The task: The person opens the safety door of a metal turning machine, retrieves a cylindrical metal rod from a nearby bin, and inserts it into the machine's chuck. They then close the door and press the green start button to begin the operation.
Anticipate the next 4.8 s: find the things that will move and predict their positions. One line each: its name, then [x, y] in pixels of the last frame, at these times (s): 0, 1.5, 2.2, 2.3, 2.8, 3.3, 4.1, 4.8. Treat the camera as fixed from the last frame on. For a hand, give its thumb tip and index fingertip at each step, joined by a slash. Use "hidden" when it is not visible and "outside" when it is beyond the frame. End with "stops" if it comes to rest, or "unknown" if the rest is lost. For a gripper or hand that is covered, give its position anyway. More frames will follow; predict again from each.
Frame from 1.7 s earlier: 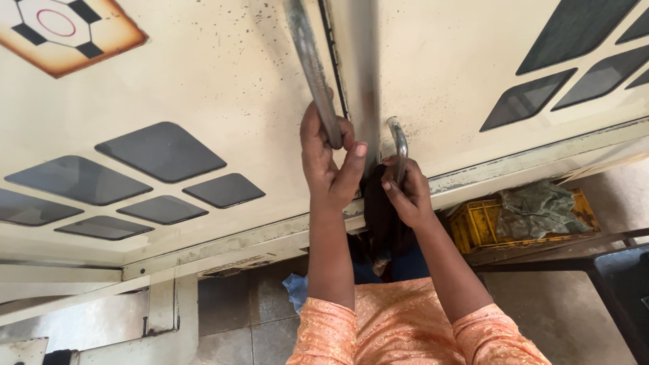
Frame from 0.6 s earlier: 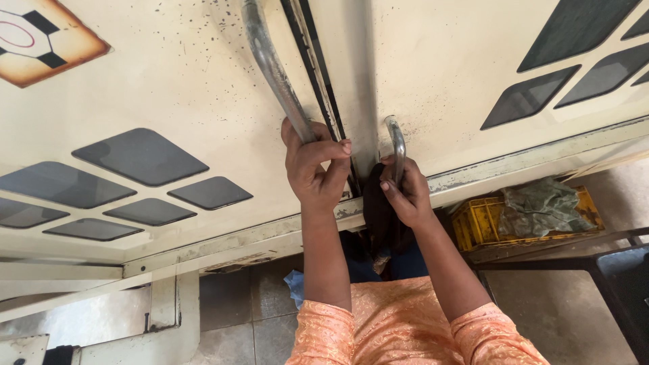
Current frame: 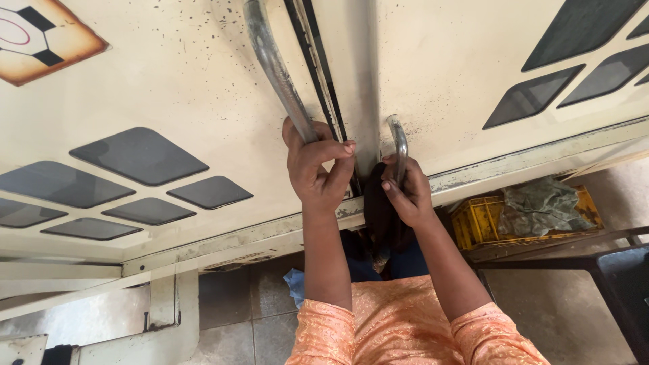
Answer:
cream sliding machine door with long steel handle: [162, 127] [162, 124] [162, 124] [163, 124] [162, 126] [166, 124] [179, 134] [179, 134]
left hand: [358, 143]/[347, 150] [374, 147]/[361, 154] [374, 150]/[360, 150] [373, 147]/[360, 151] [373, 148]/[357, 153] [376, 152]/[356, 151] [410, 248]/[386, 236] outside

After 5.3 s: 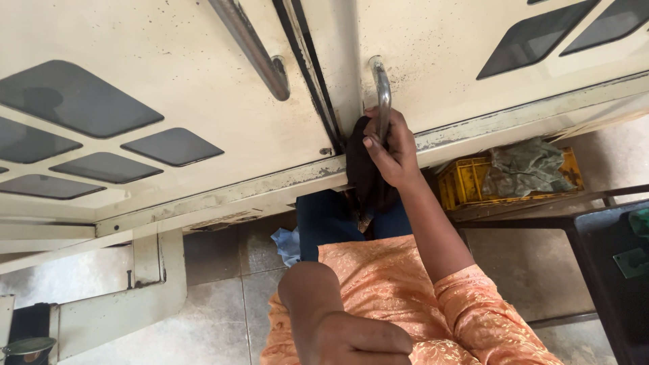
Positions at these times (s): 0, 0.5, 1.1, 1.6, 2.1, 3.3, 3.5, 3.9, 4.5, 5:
left hand: [396, 343]/[392, 344] [406, 359]/[404, 353] [404, 358]/[401, 352] [413, 352]/[407, 348] [414, 349]/[406, 346] [420, 327]/[412, 321] [412, 228]/[396, 221] [389, 191]/[376, 196] [379, 165]/[359, 163] [361, 172]/[348, 152]
right hand: [365, 137]/[370, 112] [363, 138]/[367, 111] [363, 138]/[367, 112] [361, 138]/[365, 111] [361, 138]/[364, 111] [359, 138]/[362, 111] [357, 141]/[359, 113] [359, 146]/[359, 120] [357, 170]/[351, 137] [362, 155]/[361, 137]

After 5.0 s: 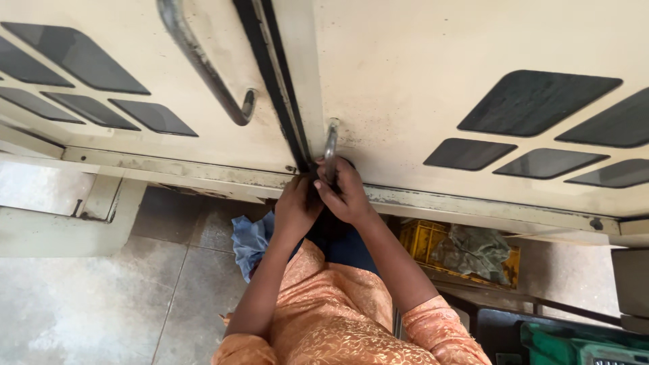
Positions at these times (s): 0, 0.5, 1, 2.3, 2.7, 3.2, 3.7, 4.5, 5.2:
cream sliding machine door with long steel handle: [127, 61] [127, 61] [127, 61] [127, 61] [127, 61] [116, 67] [33, 86] outside outside
cream sliding machine door with six windows: [477, 101] [475, 86] [467, 103] [468, 115] [472, 118] [485, 133] [486, 133] [454, 126] [454, 134]
left hand: [317, 196]/[310, 174] [312, 199]/[314, 199] [271, 175]/[256, 159] [258, 228]/[239, 232] [206, 173]/[168, 153] [239, 156]/[219, 89] [158, 160]/[127, 109] outside outside
right hand: [318, 181]/[320, 165] [313, 187]/[314, 167] [333, 182]/[343, 163] [340, 180]/[341, 171] [338, 182]/[339, 178] [353, 177]/[353, 173] [365, 177]/[367, 173] [317, 182]/[320, 178] [311, 191]/[315, 184]

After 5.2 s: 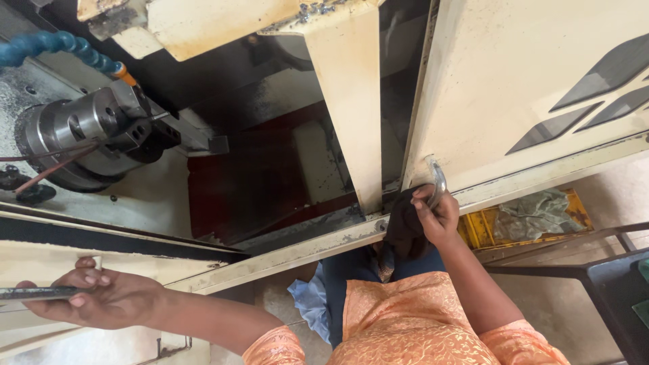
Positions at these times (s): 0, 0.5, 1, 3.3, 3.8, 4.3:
cream sliding machine door with long steel handle: [81, 272] [68, 272] hidden hidden hidden hidden
cream sliding machine door with six windows: [532, 91] [523, 97] [459, 98] [427, 89] stops
left hand: [73, 293]/[29, 281] [64, 295]/[5, 292] [277, 249]/[269, 239] unknown
right hand: [419, 202]/[420, 194] [416, 204]/[417, 196] [396, 216]/[396, 204] outside outside unknown

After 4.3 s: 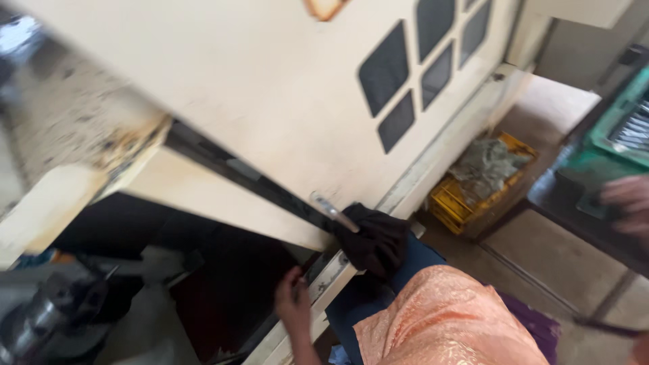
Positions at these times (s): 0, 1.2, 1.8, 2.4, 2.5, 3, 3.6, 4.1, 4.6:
cream sliding machine door with six windows: [304, 96] [304, 96] [304, 96] [304, 96] [304, 96] [372, 77] [350, 67] [317, 87] [285, 112]
cylindrical steel rod: hidden [301, 329] [308, 293] [352, 196] [327, 182] [286, 207] [292, 197] [287, 182] [285, 183]
cylindrical steel rod: hidden [257, 336] [274, 323] [270, 307] [267, 310] [274, 325] [262, 245] [264, 240] [266, 241]
left hand: [304, 277]/[297, 267] [285, 294]/[286, 337] [295, 306]/[290, 286] [287, 300]/[287, 291] [284, 300]/[286, 294] [279, 309]/[286, 305] [260, 234]/[258, 240] [260, 229]/[258, 233] [261, 229]/[259, 235]

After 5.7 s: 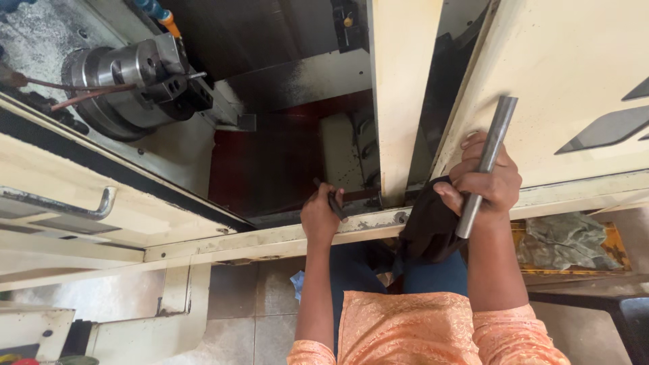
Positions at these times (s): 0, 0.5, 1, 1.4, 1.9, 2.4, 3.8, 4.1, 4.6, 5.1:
left hand: [340, 190]/[331, 193] [341, 189]/[331, 191] [341, 189]/[332, 191] [341, 190]/[331, 191] [340, 190]/[331, 190] [338, 189]/[326, 173] [340, 189]/[336, 187] stops

